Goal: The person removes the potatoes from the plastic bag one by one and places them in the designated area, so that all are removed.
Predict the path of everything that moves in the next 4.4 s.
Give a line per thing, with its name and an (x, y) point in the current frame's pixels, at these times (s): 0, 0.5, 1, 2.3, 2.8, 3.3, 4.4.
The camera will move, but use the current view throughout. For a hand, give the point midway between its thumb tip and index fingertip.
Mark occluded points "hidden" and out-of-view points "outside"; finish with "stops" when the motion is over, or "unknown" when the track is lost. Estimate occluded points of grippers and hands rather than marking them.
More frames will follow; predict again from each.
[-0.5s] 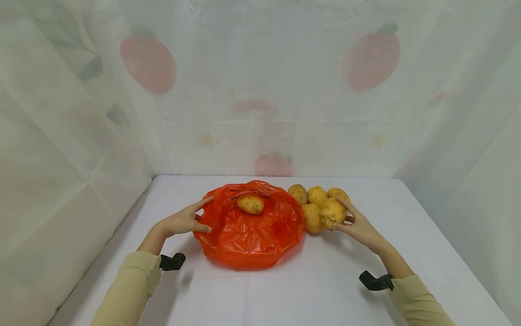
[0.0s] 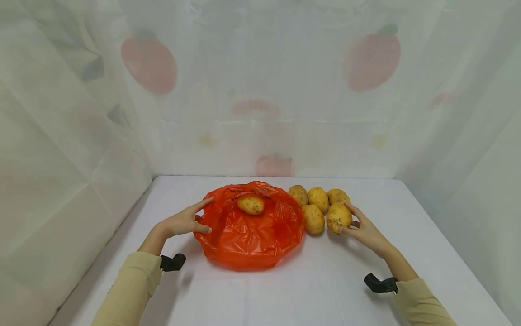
right hand: (338, 217) (336, 219) (335, 221) (339, 218) (338, 212) (326, 207) (279, 193)

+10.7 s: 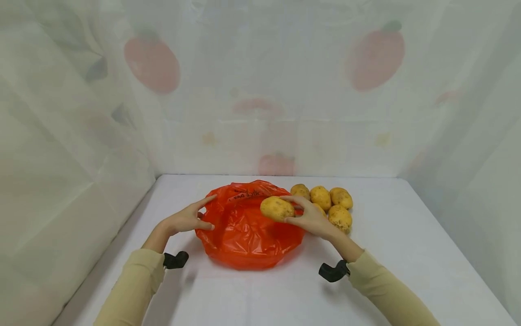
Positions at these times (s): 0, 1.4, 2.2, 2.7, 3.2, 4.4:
oblong yellow potato: (278, 209) (315, 226) (323, 240) stops
right hand: (277, 209) (317, 229) (322, 242) (322, 246) (322, 245) (326, 239)

